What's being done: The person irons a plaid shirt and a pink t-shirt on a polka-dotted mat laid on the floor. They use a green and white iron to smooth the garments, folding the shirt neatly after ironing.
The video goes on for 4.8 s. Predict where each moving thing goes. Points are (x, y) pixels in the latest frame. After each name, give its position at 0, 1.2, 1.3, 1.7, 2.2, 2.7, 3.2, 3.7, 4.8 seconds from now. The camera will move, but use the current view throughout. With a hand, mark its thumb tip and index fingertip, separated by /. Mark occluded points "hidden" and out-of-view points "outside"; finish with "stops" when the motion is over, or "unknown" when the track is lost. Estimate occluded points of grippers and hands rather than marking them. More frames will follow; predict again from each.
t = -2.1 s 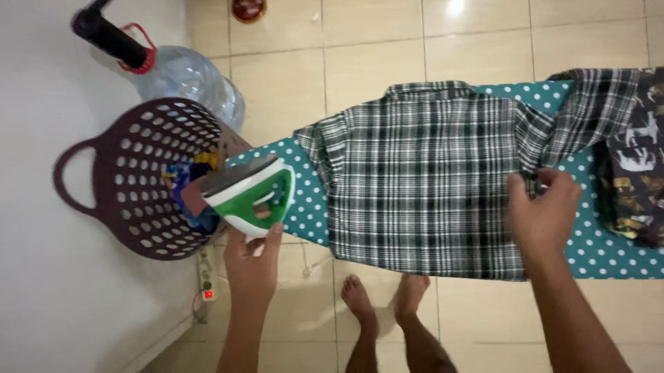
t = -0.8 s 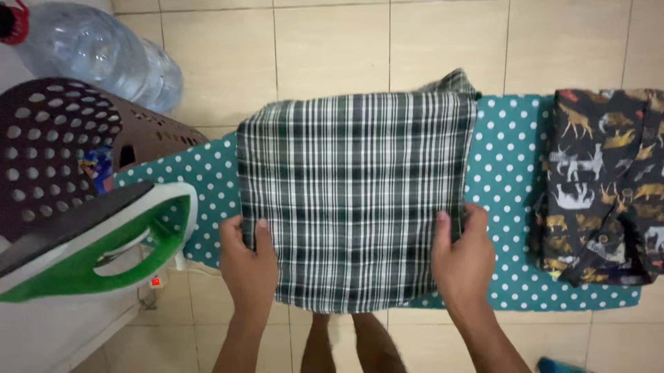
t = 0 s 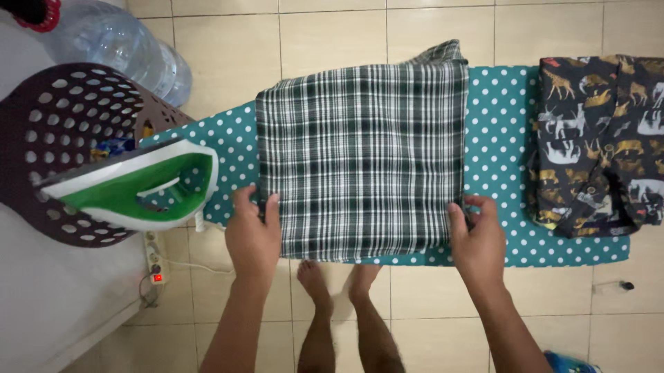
green and white iron: (143, 186) (143, 186) (148, 192) (225, 174) (295, 206) (392, 232) (408, 150) (392, 238) (393, 140)
black and white plaid shirt: (361, 164) (366, 167) (366, 167) (366, 167) (366, 167) (355, 171) (347, 173) (356, 164) (345, 174)
left hand: (275, 197)/(253, 190) (200, 277)/(191, 263) (181, 278)/(171, 265) (184, 279)/(180, 268) (232, 212)/(240, 199) (300, 198)/(292, 176) (299, 201)/(290, 179) (297, 199)/(290, 177) (291, 198)/(280, 173)
right hand: (452, 207)/(469, 202) (198, 244)/(205, 211) (168, 231)/(177, 199) (238, 154)/(251, 150) (289, 184)/(310, 170) (397, 215)/(412, 219) (414, 124)/(432, 131) (389, 244)/(405, 230) (394, 113)/(408, 125)

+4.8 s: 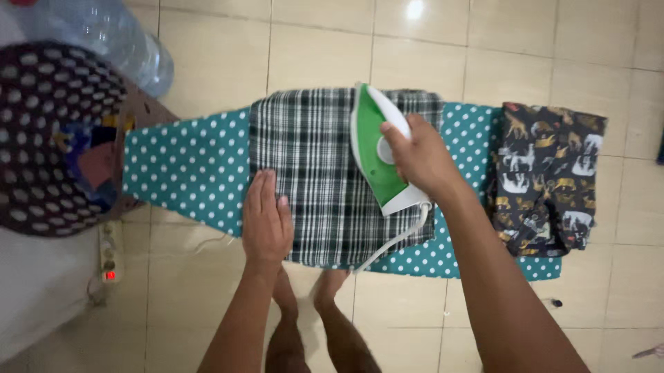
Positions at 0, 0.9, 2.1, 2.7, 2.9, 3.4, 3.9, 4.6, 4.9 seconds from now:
green and white iron: (382, 148) (400, 250) (130, 177) (127, 160) (126, 152) stops
black and white plaid shirt: (337, 176) (336, 179) (336, 179) (349, 173) (353, 166) (439, 172) (391, 134) (361, 138) (353, 143)
left hand: (281, 196)/(271, 172) (255, 195)/(259, 182) (177, 191)/(180, 190) (176, 192)/(151, 178) (211, 239)/(185, 228) (256, 84)/(259, 61) (253, 224)/(273, 190) (239, 162)/(243, 131) (233, 164)/(248, 140)
right hand: (385, 124)/(395, 136) (407, 238)/(420, 243) (192, 229)/(184, 202) (269, 216)/(280, 204) (302, 218)/(305, 201) (573, 226)/(579, 209) (532, 215)/(529, 210) (460, 169)/(468, 156) (451, 169)/(466, 151)

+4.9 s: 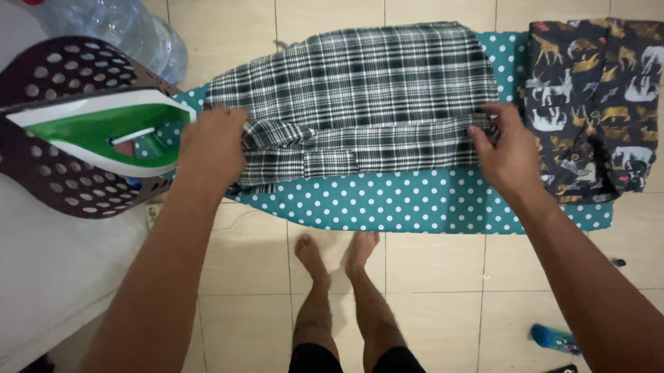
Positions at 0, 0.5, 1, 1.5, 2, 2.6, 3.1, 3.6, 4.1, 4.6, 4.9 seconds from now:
black and white plaid shirt: (355, 109) (354, 114) (324, 117) (351, 110) (355, 100) (356, 103) (341, 109) (349, 114) (337, 109) (324, 124) (334, 125)
left hand: (231, 141)/(245, 116) (285, 205)/(281, 202) (213, 179)/(181, 158) (238, 159)/(219, 150) (239, 181)/(226, 176) (225, 184)/(217, 184) (230, 177)/(222, 174) (237, 182)/(227, 177) (296, 185)/(278, 156) (249, 171)/(219, 143) (246, 174)/(235, 159)
right hand: (472, 129)/(490, 106) (346, 193)/(340, 162) (256, 157)/(251, 98) (282, 117)/(301, 94) (278, 43)/(284, 45) (308, 28)/(323, 40) (452, 134)/(486, 123) (470, 166)/(499, 173) (358, 78)/(346, 47) (316, 62)/(329, 45) (415, 69)/(403, 51)

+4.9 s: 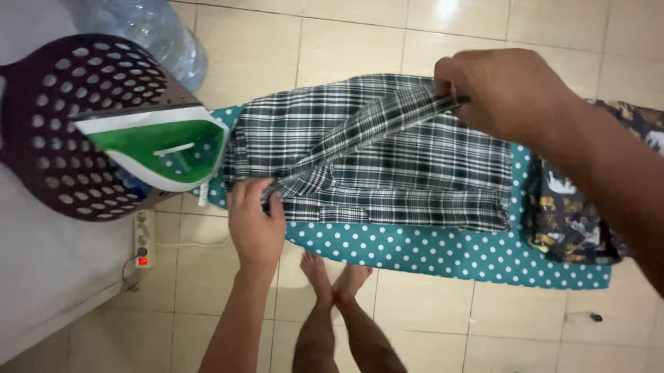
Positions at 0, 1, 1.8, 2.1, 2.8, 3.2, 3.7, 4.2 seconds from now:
black and white plaid shirt: (373, 153) (380, 138) (386, 135) (387, 179) (398, 175) (399, 154) (400, 169) (390, 164)
left hand: (275, 193)/(267, 177) (319, 173)/(313, 165) (272, 197)/(284, 165) (283, 250)/(300, 216) (303, 86)/(268, 70) (305, 35)/outside (303, 178)/(298, 137) (244, 204)/(249, 183)
right hand: (462, 111)/(452, 92) (500, 189)/(506, 161) (483, 203)/(472, 181) (488, 259)/(479, 237) (480, 129)/(484, 97) (507, 92)/(508, 86) (501, 172)/(493, 156) (374, 196)/(373, 187)

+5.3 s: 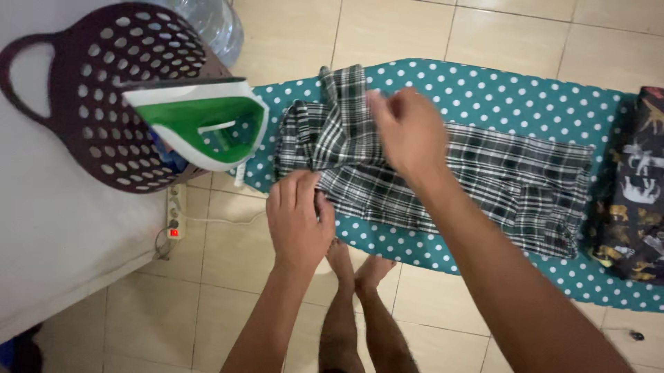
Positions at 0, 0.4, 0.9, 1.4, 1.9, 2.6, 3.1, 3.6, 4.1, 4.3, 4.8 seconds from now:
black and white plaid shirt: (451, 181) (440, 169) (440, 174) (438, 181) (444, 182) (458, 190) (350, 167) (371, 166) (431, 164) (411, 142) (402, 144)
left hand: (318, 196)/(312, 175) (322, 194)/(316, 163) (306, 174)/(315, 144) (318, 166)/(318, 143) (326, 134)/(326, 110) (437, 193)/(417, 141) (304, 161)/(304, 153) (389, 234)/(389, 170) (382, 125)/(399, 136) (372, 162)/(362, 153) (362, 121)/(348, 115)
right hand: (373, 98)/(390, 118) (354, 175)/(340, 134) (341, 290)/(368, 273) (559, 200)/(547, 192) (557, 202)/(587, 202) (598, 191)/(602, 166) (372, 183)/(393, 156) (432, 180)/(428, 170) (543, 157)/(487, 148) (466, 188)/(467, 181) (408, 161)/(431, 119)

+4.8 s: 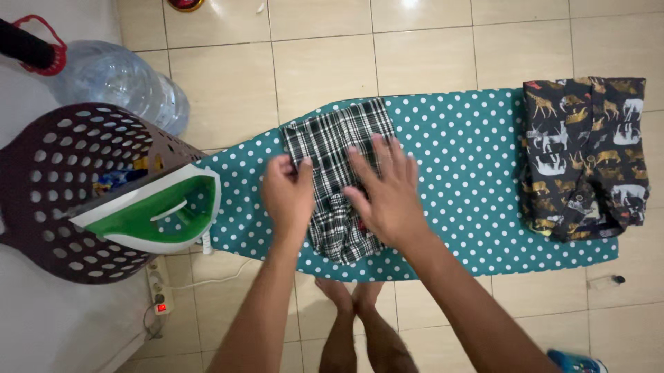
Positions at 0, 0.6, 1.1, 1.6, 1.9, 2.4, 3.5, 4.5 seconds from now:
black and white plaid shirt: (337, 178) (376, 222) (501, 162) (474, 172) (469, 176) (470, 168) (524, 152) (524, 152)
left hand: (305, 161)/(292, 158) (360, 218)/(358, 210) (521, 166)/(513, 159) (492, 195)/(479, 183) (578, 145)/(588, 106) (548, 184)/(538, 145) outside/(143, 335) (28, 329)/(24, 317)
right hand: (351, 188)/(360, 148) (440, 210)/(436, 201) (636, 176)/(627, 163) (605, 193)/(601, 178) (560, 178)/(586, 141) (536, 199)/(568, 166) (281, 367)/(289, 307) (90, 285)/(93, 275)

